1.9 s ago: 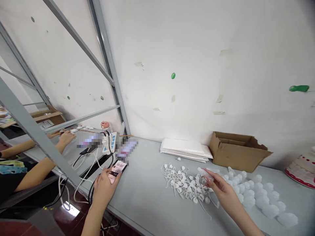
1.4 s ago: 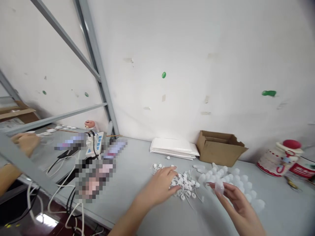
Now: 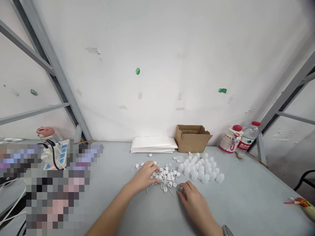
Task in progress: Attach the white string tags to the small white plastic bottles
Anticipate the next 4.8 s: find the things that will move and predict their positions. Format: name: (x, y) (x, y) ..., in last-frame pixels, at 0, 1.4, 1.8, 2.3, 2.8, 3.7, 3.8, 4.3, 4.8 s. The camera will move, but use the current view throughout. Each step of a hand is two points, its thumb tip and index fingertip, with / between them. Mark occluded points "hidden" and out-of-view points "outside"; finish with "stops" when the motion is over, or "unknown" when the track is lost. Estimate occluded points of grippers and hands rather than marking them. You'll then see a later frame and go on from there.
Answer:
small translucent white plastic bottle: (181, 189) (161, 185) (158, 196) (162, 181) (173, 166) (176, 167) (176, 166) (173, 166) (166, 168)
white string tag: hidden hidden hidden hidden hidden hidden hidden (155, 168) (158, 161)
left hand: (161, 185)/(161, 174) (157, 171)/(159, 170) (156, 168)/(156, 165) (154, 163)/(154, 157) (157, 163)/(156, 158) (154, 164)/(151, 167) (154, 164)/(152, 165) (156, 168)/(157, 168) (159, 162)/(156, 162)
right hand: (182, 192)/(179, 189) (163, 181)/(162, 181) (161, 197)/(157, 196) (163, 183)/(158, 179) (171, 166)/(170, 165) (176, 161)/(175, 163) (177, 160)/(175, 160) (172, 164)/(172, 164) (165, 172)/(163, 172)

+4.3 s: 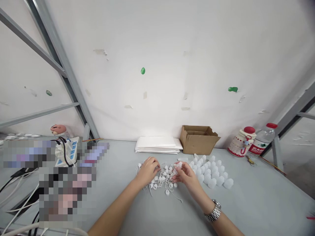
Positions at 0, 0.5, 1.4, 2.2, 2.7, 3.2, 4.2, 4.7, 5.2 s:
small translucent white plastic bottle: (178, 168) (170, 170) (169, 172) (171, 171) (170, 172) (170, 171) (170, 172) (172, 175) (171, 172)
white string tag: (159, 168) (163, 162) (164, 164) (165, 165) (167, 165) (165, 166) (167, 164) (167, 163) (166, 165)
left hand: (160, 168)/(161, 169) (163, 163)/(160, 163) (168, 166)/(168, 165) (167, 165)/(167, 162) (166, 164)/(169, 163) (168, 165)/(171, 166) stops
right hand: (176, 166)/(176, 165) (169, 173)/(167, 173) (169, 175)/(168, 174) (173, 175)/(170, 169) (169, 174)/(167, 176) (169, 174)/(168, 172) (169, 174)/(167, 177) (174, 174)/(171, 182) (170, 174)/(169, 175)

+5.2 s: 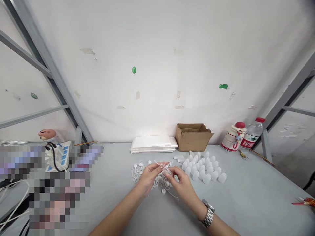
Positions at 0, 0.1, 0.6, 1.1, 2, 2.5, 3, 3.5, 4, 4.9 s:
right hand: (166, 173)/(165, 174) (166, 174)/(165, 171) (168, 176)/(165, 172) (166, 174)/(164, 169) (166, 176)/(164, 173) (165, 172)/(164, 172) (168, 170)/(167, 177) (166, 172)/(164, 178) (167, 171)/(165, 179) (166, 175)/(163, 167)

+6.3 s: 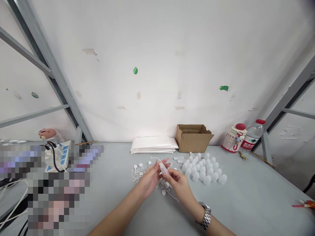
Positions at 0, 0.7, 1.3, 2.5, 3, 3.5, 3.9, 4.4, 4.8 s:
small white plastic cap: (141, 165) (141, 165) hidden (151, 161) hidden hidden hidden hidden hidden
left hand: (159, 160)/(168, 160) (164, 166)/(166, 168) (144, 158)/(145, 154) (152, 162)/(153, 160) (160, 165)/(160, 160) (161, 167)/(161, 162) (160, 166)/(161, 163) stops

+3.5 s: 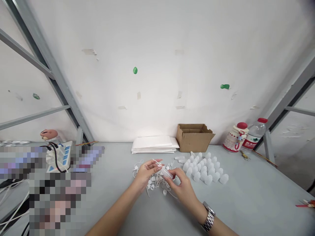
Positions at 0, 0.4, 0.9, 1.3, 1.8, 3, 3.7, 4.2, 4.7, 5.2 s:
left hand: (162, 167)/(161, 162) (161, 166)/(162, 163) (161, 165)/(163, 164) (161, 165)/(164, 164) (162, 166)/(162, 162) (161, 166)/(162, 164) (162, 167)/(164, 167) (161, 164)/(159, 155) (159, 163)/(160, 172) (163, 167)/(165, 164)
right hand: (166, 177)/(167, 177) (167, 176)/(167, 175) (166, 174)/(165, 177) (166, 174)/(165, 177) (168, 171)/(166, 180) (166, 175)/(166, 173) (167, 173)/(167, 179) (167, 171)/(166, 177) (170, 169)/(168, 177) (168, 171)/(167, 177)

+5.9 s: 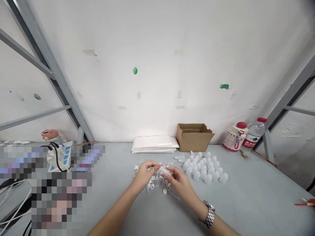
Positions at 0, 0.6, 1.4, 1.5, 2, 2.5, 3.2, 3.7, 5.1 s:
small translucent white plastic bottle: (166, 172) (166, 176) (168, 170) (168, 170) (168, 170) (168, 172) (168, 170) (156, 159) hidden
white string tag: (159, 167) (161, 172) (157, 164) (156, 164) (157, 166) (158, 168) (163, 160) (151, 152) hidden
small white plastic cap: (161, 168) (163, 171) (162, 167) (162, 167) (162, 166) (162, 168) (164, 165) (151, 154) hidden
left hand: (160, 165)/(162, 167) (162, 167)/(165, 168) (154, 158)/(156, 158) (154, 158)/(156, 158) (157, 160)/(160, 162) (159, 162)/(162, 165) (165, 169)/(168, 163) (153, 156)/(155, 155) (146, 159)/(144, 160)
right hand: (165, 173)/(165, 172) (168, 173)/(165, 181) (168, 173)/(168, 171) (168, 173)/(168, 171) (168, 172)/(168, 171) (167, 174)/(167, 175) (171, 168)/(168, 175) (181, 161)/(179, 159) (164, 198)/(165, 198)

